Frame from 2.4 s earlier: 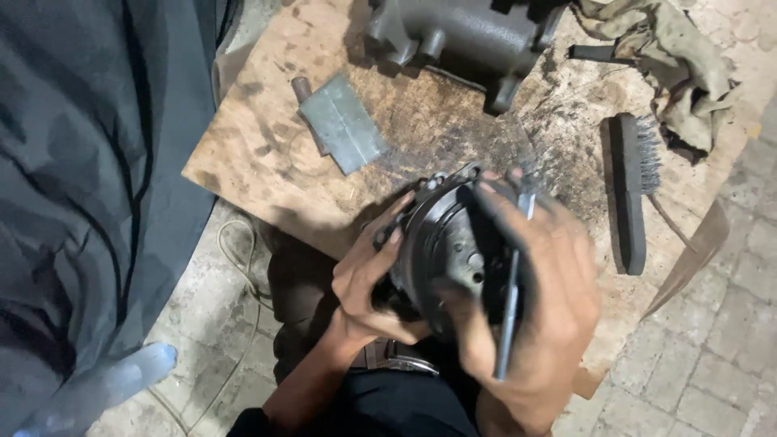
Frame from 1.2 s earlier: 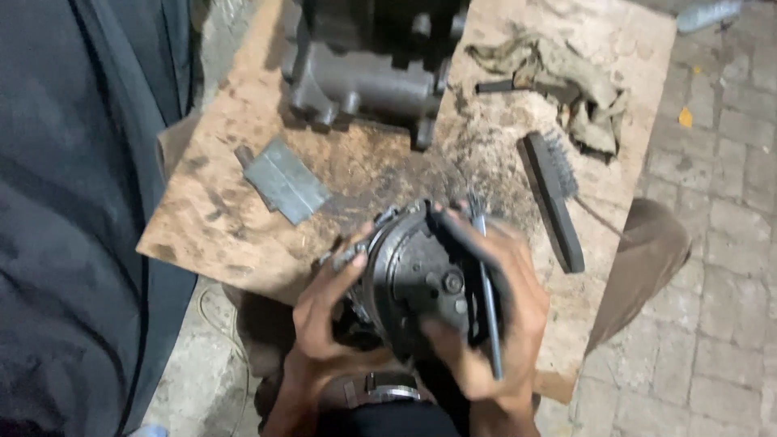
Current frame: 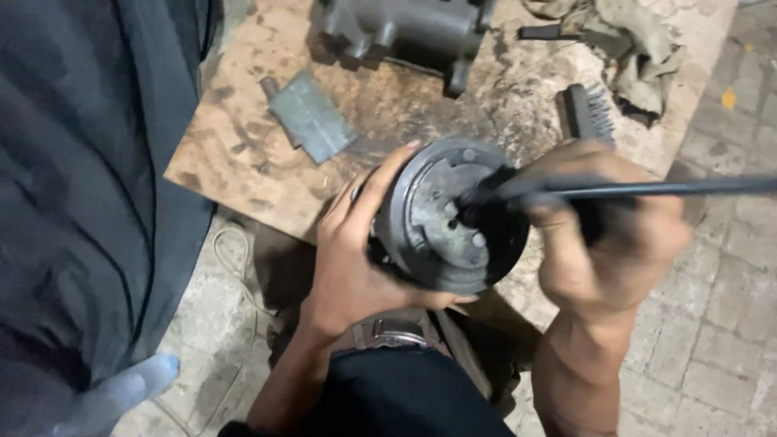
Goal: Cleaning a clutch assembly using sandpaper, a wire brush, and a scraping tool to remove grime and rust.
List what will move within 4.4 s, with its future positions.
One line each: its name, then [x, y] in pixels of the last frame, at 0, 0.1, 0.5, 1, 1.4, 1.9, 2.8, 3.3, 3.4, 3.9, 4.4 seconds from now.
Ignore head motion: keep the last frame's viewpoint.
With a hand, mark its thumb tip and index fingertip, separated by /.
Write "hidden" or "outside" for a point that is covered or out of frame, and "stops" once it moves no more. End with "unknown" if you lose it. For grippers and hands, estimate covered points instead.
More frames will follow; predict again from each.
round metal compressor clutch assembly: [458, 215] [457, 214] [433, 205] [411, 207] [397, 212] [402, 204] [397, 201] [402, 206] [401, 195] [424, 213] [424, 205]
thin pen-shaped wire brush: [631, 189] [624, 185] [575, 187] [533, 146] [513, 175] [522, 167] [527, 164] [520, 172] [527, 171] [568, 166] [504, 165]
left hand: [465, 290]/[406, 150] [466, 289]/[407, 146] [452, 289]/[388, 139] [440, 287]/[366, 137] [442, 264]/[354, 138] [433, 282]/[356, 140] [423, 279]/[359, 141] [438, 284]/[368, 140] [430, 281]/[363, 135] [455, 293]/[379, 149] [461, 293]/[393, 142]
right hand: [530, 191]/[519, 191] [543, 178]/[529, 177] [543, 182]/[511, 175] [492, 141]/[473, 142] [490, 168]/[469, 164] [485, 163]/[470, 157] [480, 153]/[472, 151] [483, 160]/[468, 153] [488, 156]/[477, 150] [522, 156]/[500, 158] [471, 136]/[450, 133]

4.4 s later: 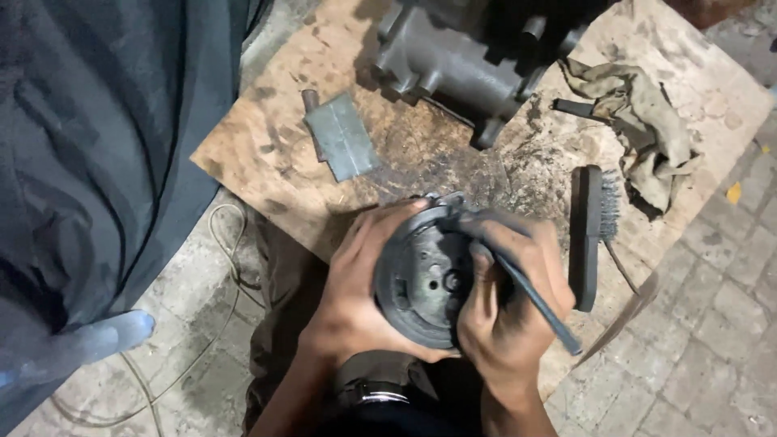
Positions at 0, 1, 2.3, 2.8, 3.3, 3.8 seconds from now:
round metal compressor clutch assembly: [433, 277] [429, 274] [429, 274] [415, 265] [462, 280] [473, 285]
thin pen-shaped wire brush: [512, 272] [494, 265] [507, 264] [608, 295] [619, 291] [603, 303]
left hand: [447, 355]/[418, 206] [447, 356]/[407, 210] [444, 351]/[407, 210] [424, 340]/[386, 205] [472, 352]/[434, 211] [486, 357]/[448, 224]
right hand: [491, 240]/[472, 226] [483, 255]/[455, 220] [479, 240]/[464, 210] [556, 280]/[525, 262] [552, 274]/[532, 277] [559, 282]/[539, 290]

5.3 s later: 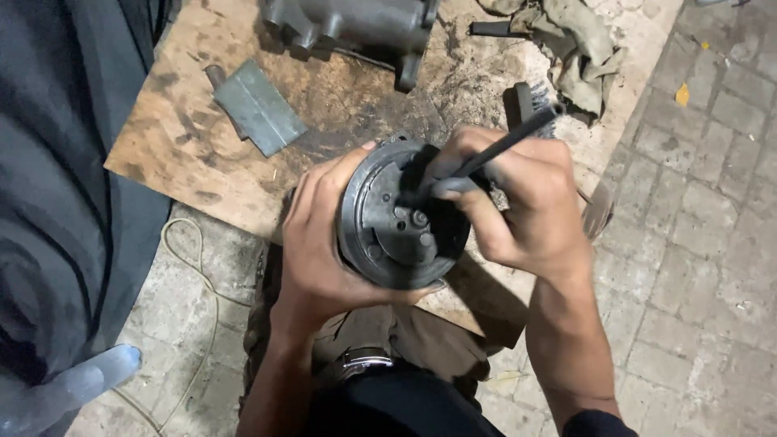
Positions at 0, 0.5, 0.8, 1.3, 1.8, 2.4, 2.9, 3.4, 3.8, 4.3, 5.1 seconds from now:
round metal compressor clutch assembly: [404, 216] [391, 216] [388, 213] [355, 213] [360, 214] [389, 213] [410, 212] [402, 215] [379, 214] [366, 216] [374, 210]
thin pen-shaped wire brush: [483, 157] [479, 189] [490, 189] [446, 171] [418, 151] [503, 187] [538, 176] [518, 182] [442, 191] [433, 189] [476, 189]
left hand: [429, 294]/[367, 159] [411, 292]/[356, 154] [413, 282]/[345, 150] [382, 284]/[305, 147] [384, 287]/[315, 149] [414, 285]/[348, 146] [435, 284]/[365, 151] [427, 285]/[356, 152] [409, 277]/[332, 151] [397, 278]/[319, 148] [406, 279]/[323, 149]
right hand: [454, 181]/[441, 207] [446, 190]/[439, 215] [454, 196]/[442, 206] [402, 179]/[393, 192] [381, 169]/[376, 186] [434, 186]/[419, 200] [479, 178]/[447, 194] [458, 177]/[430, 199] [438, 185]/[419, 211] [412, 189]/[401, 213] [421, 187]/[399, 210]

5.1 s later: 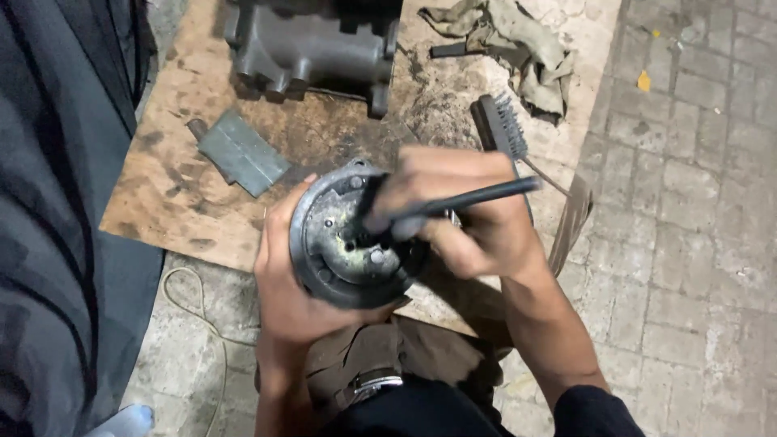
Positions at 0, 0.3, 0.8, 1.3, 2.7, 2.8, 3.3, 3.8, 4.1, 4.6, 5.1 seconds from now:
thin pen-shaped wire brush: [447, 204] [431, 201] [449, 192] [451, 203] [423, 189] [427, 207] [433, 194] [426, 198] [426, 212] [431, 206] [434, 207]
right hand: [396, 209]/[381, 233] [396, 215]/[376, 229] [412, 207]/[393, 226] [406, 218]/[391, 230] [389, 205]/[379, 226] [403, 214]/[390, 232] [410, 212]/[401, 231] [400, 211]/[396, 229] [406, 218]/[396, 236] [406, 218]/[405, 236] [412, 224]/[397, 234]

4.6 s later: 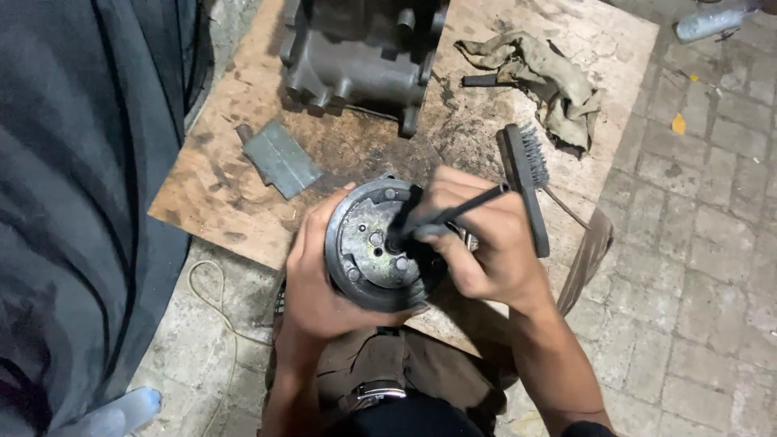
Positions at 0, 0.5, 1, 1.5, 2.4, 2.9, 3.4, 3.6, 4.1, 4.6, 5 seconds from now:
round metal compressor clutch assembly: [388, 244] [390, 243] [394, 246] [383, 245] [390, 243] [387, 245] [384, 241] [388, 240] [404, 242] [395, 246] [381, 242]
thin pen-shaped wire brush: [449, 214] [452, 215] [457, 209] [447, 226] [448, 217] [437, 207] [445, 204] [479, 223] [493, 244] [414, 229] [386, 222]
left hand: [417, 301]/[347, 193] [420, 299]/[348, 191] [421, 307]/[353, 190] [418, 306]/[344, 193] [419, 299]/[350, 192] [423, 294]/[347, 195] [418, 296]/[344, 190] [417, 297]/[344, 188] [432, 306]/[363, 192] [421, 311]/[362, 192] [390, 299]/[346, 199]
right hand: [425, 221]/[423, 240] [430, 227]/[416, 238] [425, 222]/[405, 228] [423, 228]/[397, 233] [427, 223]/[406, 235] [427, 221]/[401, 232] [426, 214]/[401, 224] [435, 227]/[412, 232] [472, 249]/[447, 215] [394, 244]/[384, 198] [329, 303]/[357, 184]

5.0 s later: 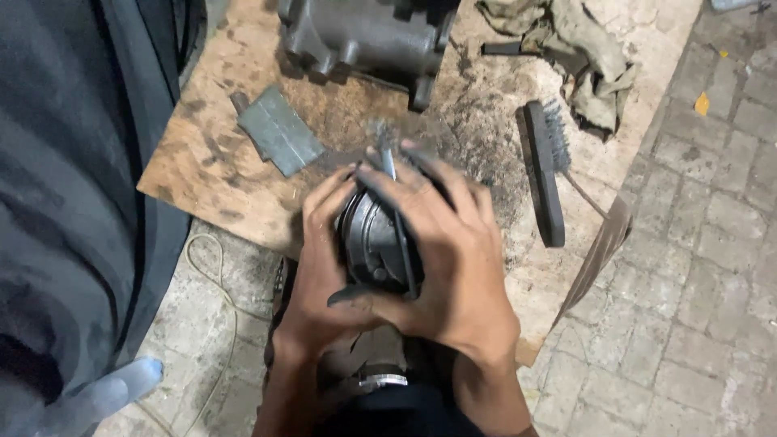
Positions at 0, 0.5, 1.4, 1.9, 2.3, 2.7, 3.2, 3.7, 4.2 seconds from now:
round metal compressor clutch assembly: [391, 234] [384, 234] [414, 237] [410, 237] [406, 240] [401, 246] [402, 245] [395, 244] [408, 241]
thin pen-shaped wire brush: [397, 212] [388, 214] [570, 261] [540, 243] [475, 222] [450, 213] [452, 208] [442, 206] [489, 207]
left hand: [399, 298]/[352, 184] [385, 292]/[350, 185] [425, 321]/[373, 182] [426, 318]/[366, 180] [419, 318]/[339, 170] [353, 331]/[291, 180] [261, 191]/[320, 161] [343, 282]/[368, 182] [366, 236]/[376, 181]
right hand: [331, 299]/[365, 169] [329, 296]/[359, 172] [580, 262]/[515, 228] [517, 238]/[514, 231] [441, 250]/[445, 189] [395, 254]/[428, 176] [406, 246]/[436, 173] [403, 251]/[436, 174] [453, 240]/[490, 169]

